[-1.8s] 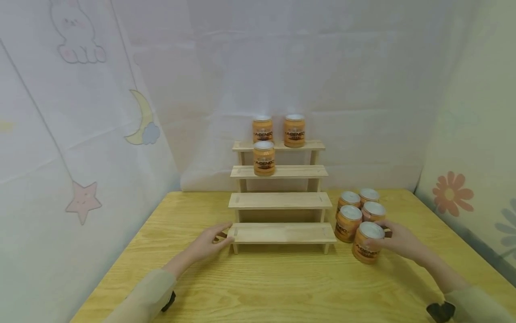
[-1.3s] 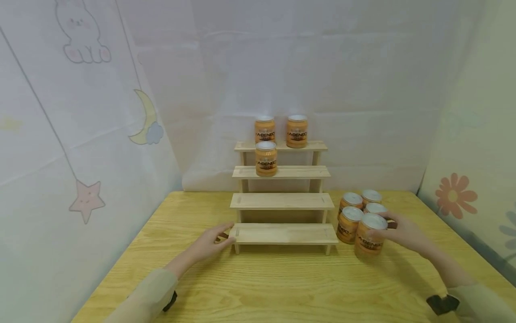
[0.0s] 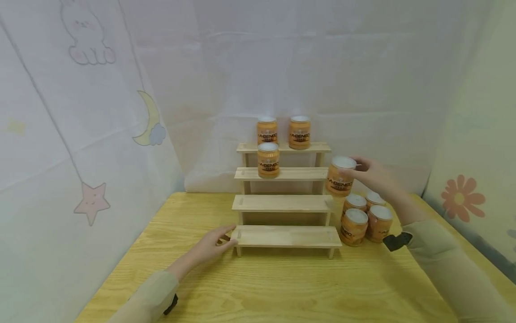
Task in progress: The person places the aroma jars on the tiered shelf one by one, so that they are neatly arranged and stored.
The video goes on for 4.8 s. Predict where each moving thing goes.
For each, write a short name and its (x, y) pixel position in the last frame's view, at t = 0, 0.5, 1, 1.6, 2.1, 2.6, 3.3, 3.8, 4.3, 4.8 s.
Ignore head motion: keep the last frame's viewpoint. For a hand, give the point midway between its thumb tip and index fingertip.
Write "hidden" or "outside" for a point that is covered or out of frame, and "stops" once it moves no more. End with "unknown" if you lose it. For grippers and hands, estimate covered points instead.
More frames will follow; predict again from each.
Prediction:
orange aroma jar with white lid: (340, 177) (319, 167) (309, 162) (304, 160) stops
right hand: (337, 165) (314, 153) (301, 151) (300, 150) (296, 149) (296, 150) (313, 160) (332, 176) (343, 200) (344, 210)

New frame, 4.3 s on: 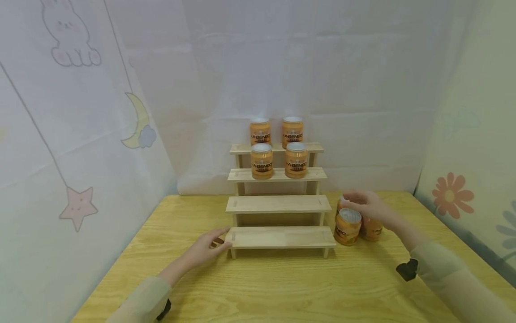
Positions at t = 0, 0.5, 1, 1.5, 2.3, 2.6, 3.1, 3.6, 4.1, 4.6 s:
orange aroma jar with white lid: (347, 227) (346, 227) (348, 229) (348, 231) (352, 238) (353, 239) (353, 244) (349, 247) (348, 229) (331, 214)
right hand: (336, 199) (338, 209) (339, 215) (342, 215) (347, 225) (347, 226) (350, 227) (343, 236) (344, 219) (325, 204)

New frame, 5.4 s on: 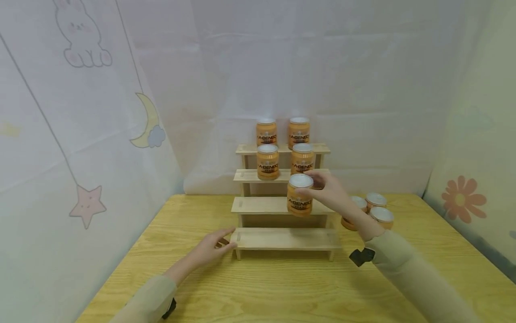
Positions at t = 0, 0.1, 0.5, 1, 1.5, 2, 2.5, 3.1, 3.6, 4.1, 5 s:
orange aroma jar with white lid: (300, 195) (295, 194) (280, 193) (272, 193) (270, 193) stops
right hand: (293, 183) (288, 181) (272, 181) (266, 181) (263, 181) (263, 182) (264, 181) (276, 188) (303, 190) (334, 195) (369, 208)

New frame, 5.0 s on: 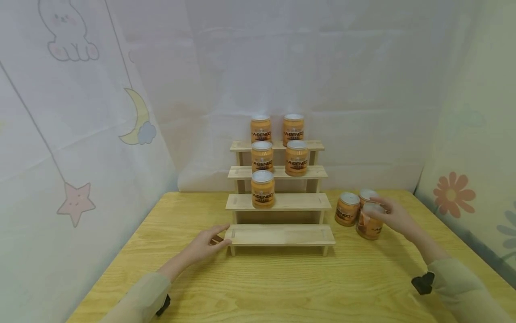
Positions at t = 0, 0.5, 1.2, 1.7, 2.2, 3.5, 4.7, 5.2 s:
orange aroma jar with white lid: (370, 222) (368, 224) (365, 225) (364, 229) (364, 230) (339, 193) (303, 191) (301, 190)
right hand: (362, 205) (366, 209) (360, 214) (359, 221) (357, 220) (333, 182) (296, 181) (295, 180)

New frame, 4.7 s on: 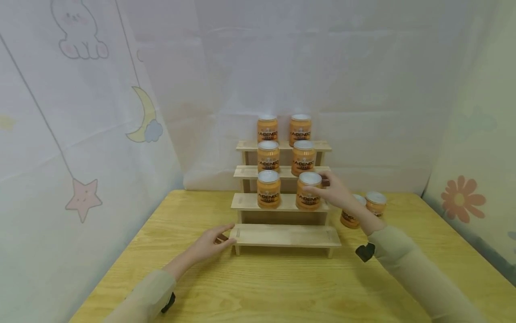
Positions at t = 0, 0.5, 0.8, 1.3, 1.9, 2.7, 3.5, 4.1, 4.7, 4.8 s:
orange aroma jar with white lid: (352, 214) (352, 214) (352, 214) (352, 214) (352, 214) (352, 214) (355, 220) (355, 221) (358, 229) (358, 231)
right hand: (303, 181) (301, 180) (301, 180) (307, 180) (331, 186) (342, 193) (346, 203) (347, 210) (352, 218) (353, 220)

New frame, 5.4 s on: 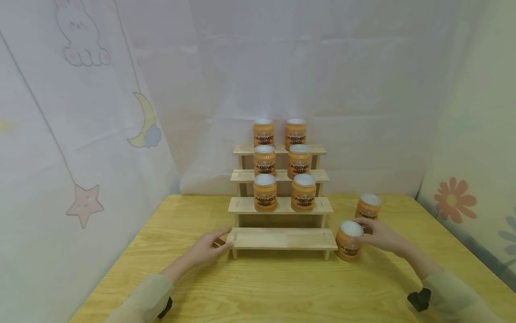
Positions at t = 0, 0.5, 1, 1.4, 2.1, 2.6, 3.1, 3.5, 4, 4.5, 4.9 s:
orange aroma jar with white lid: (349, 240) (351, 234) (338, 226) (314, 225) (275, 224) (267, 227) stops
right hand: (345, 229) (348, 223) (333, 215) (307, 214) (269, 214) (259, 218) (258, 217) (258, 217) (269, 214) (292, 208) (314, 198)

